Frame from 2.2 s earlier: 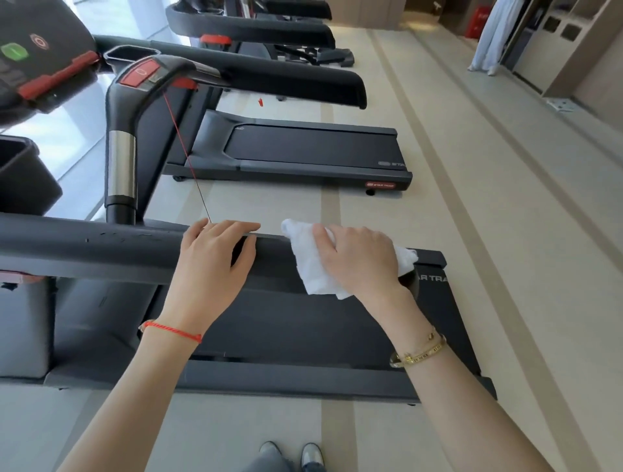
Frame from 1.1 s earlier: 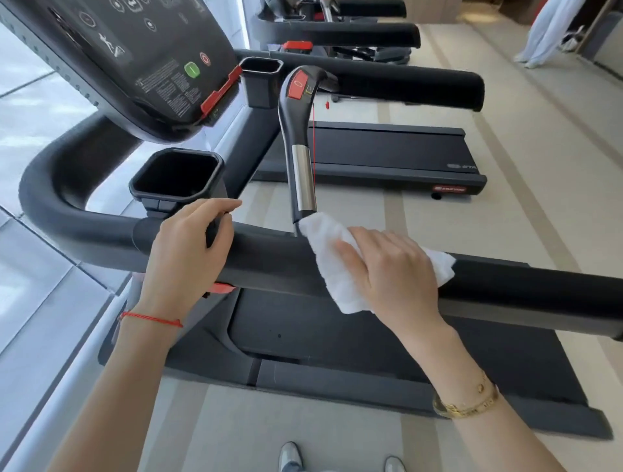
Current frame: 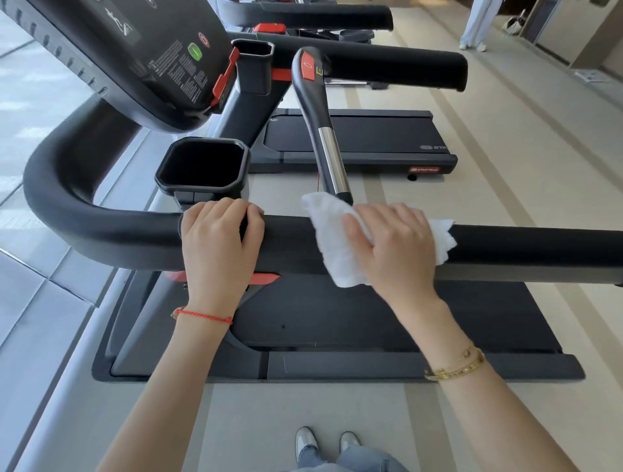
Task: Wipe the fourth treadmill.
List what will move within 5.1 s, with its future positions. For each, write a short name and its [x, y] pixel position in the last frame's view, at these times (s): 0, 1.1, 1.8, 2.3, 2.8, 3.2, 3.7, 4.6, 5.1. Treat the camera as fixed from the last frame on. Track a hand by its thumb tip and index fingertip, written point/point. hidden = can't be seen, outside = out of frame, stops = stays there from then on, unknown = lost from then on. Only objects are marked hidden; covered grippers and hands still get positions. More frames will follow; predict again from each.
white cleaning cloth: [343, 241] [372, 245] [503, 250] [557, 251] [600, 253] [620, 254] [622, 252] [617, 249] [614, 252]
left hand: [241, 205]/[249, 222] [298, 209]/[297, 218] [439, 211]/[440, 216] [486, 212]/[478, 243] [520, 218]/[511, 234] [557, 217]/[543, 239] [553, 218]/[540, 242] [551, 215]/[542, 242] [553, 216]/[538, 244]
right hand: [352, 213]/[357, 218] [386, 216]/[392, 224] [522, 220]/[518, 237] [571, 220]/[570, 243] [622, 228]/[598, 239] outside/[612, 236] outside/[620, 245] outside/[621, 244] outside/[608, 235]

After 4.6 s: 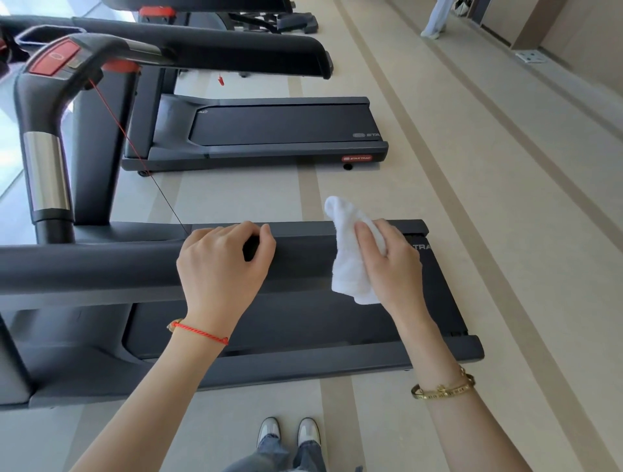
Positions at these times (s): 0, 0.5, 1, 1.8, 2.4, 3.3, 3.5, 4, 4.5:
white cleaning cloth: [353, 251] [338, 256] [279, 257] [54, 268] outside outside outside outside [136, 262]
left hand: [255, 221]/[252, 251] [255, 222]/[250, 254] [197, 226]/[202, 241] outside outside outside outside outside [72, 221]/[59, 259]
right hand: [361, 225]/[361, 245] [347, 232]/[346, 236] [281, 227]/[301, 244] [56, 236]/[100, 243] outside outside outside outside/[20, 255] [136, 228]/[173, 253]

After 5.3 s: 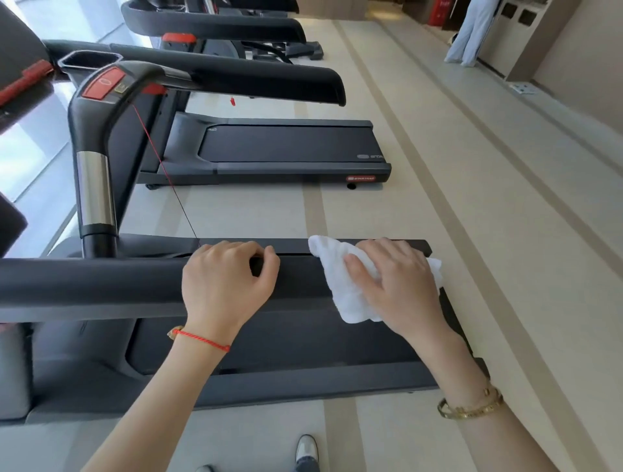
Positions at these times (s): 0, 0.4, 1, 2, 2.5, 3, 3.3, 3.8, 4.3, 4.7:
white cleaning cloth: [348, 279] [379, 274] [319, 276] [62, 280] outside outside outside outside outside outside
left hand: [264, 247]/[255, 280] [260, 246]/[251, 278] [258, 244]/[249, 273] outside outside outside outside outside outside outside
right hand: [354, 256]/[358, 258] [392, 257]/[384, 257] [319, 257]/[335, 255] [31, 282]/[90, 244] outside outside outside outside outside outside

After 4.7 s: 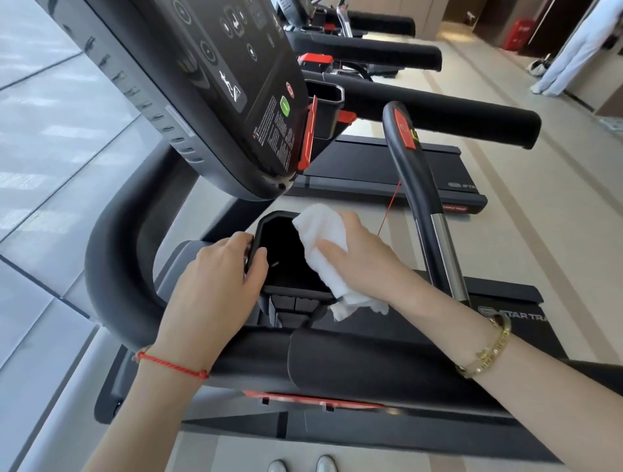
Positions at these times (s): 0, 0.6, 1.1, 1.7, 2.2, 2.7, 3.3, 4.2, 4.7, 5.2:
white cleaning cloth: [327, 255] [331, 276] [327, 249] [323, 243] [326, 252] [327, 251] [326, 247] [303, 245] [326, 250] [310, 244]
left hand: [262, 245]/[254, 248] [261, 244]/[251, 251] [261, 244]/[255, 242] [263, 244]/[259, 235] [263, 244]/[257, 243] [262, 244]/[257, 246] [261, 245]/[253, 249] [261, 247]/[257, 245] [263, 246]/[259, 237] [260, 248]/[255, 241]
right hand: [319, 237]/[330, 218] [322, 255]/[339, 248] [317, 227]/[319, 213] [311, 221]/[323, 230] [317, 229]/[328, 226] [320, 223]/[333, 223] [307, 223]/[326, 229] [281, 219]/[298, 219] [307, 224]/[306, 222] [293, 219]/[305, 226]

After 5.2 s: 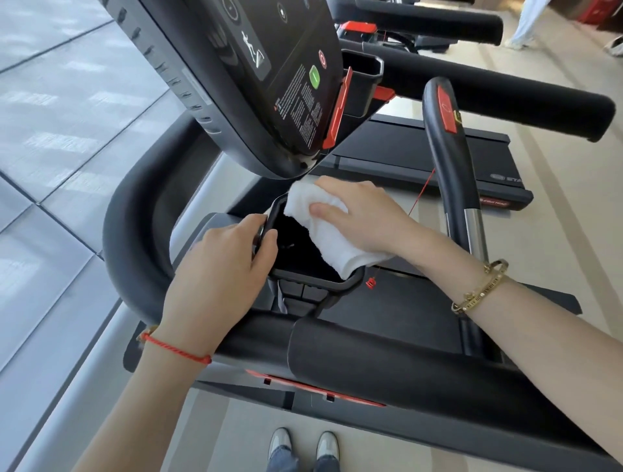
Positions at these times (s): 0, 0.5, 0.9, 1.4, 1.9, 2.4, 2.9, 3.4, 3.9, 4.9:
white cleaning cloth: [327, 230] [346, 241] [347, 250] [350, 250] [318, 228] [299, 241] [302, 228] [347, 243] [353, 250] [341, 241]
left hand: [273, 230]/[270, 221] [277, 232]/[273, 216] [275, 230]/[271, 205] [277, 228]/[273, 210] [258, 239]/[251, 230] [229, 245]/[240, 237] [232, 241]/[242, 237] [255, 227]/[260, 219] [281, 220]/[275, 192] [274, 223]/[273, 202]
right hand: [312, 202]/[324, 210] [339, 210]/[341, 207] [346, 219]/[358, 219] [339, 221]/[356, 221] [284, 209]/[272, 200] [260, 239]/[249, 240] [278, 214]/[263, 194] [336, 219]/[348, 214] [352, 228]/[356, 214] [322, 218]/[329, 212]

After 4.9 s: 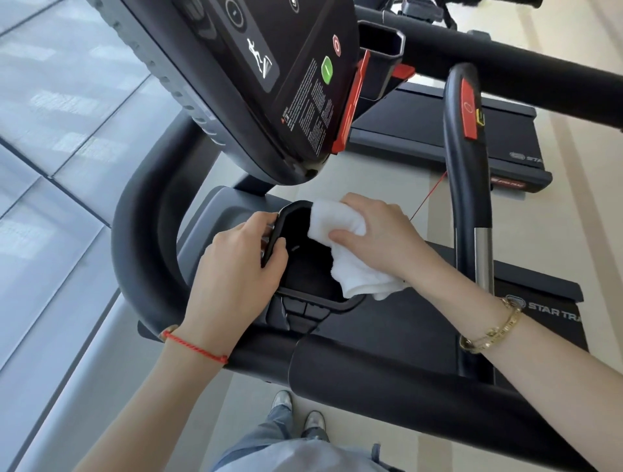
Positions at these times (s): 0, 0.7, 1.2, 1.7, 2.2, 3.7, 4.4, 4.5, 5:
white cleaning cloth: [348, 252] [353, 259] [358, 255] [342, 267] [344, 264] [343, 275] [386, 284] [369, 272] [357, 253]
left hand: [281, 237]/[281, 214] [284, 235]/[282, 216] [286, 236]/[286, 214] [271, 244]/[279, 233] [273, 248]/[279, 232] [288, 242]/[283, 214] [281, 246]/[291, 222] [281, 246]/[289, 217] [282, 246]/[287, 213]
right hand: [329, 229]/[337, 222] [346, 233]/[361, 232] [363, 256]/[349, 206] [304, 277]/[319, 277] [306, 280]/[336, 285] [345, 290]/[351, 234] [386, 268]/[394, 264] [366, 256]/[376, 245] [346, 237]/[361, 208]

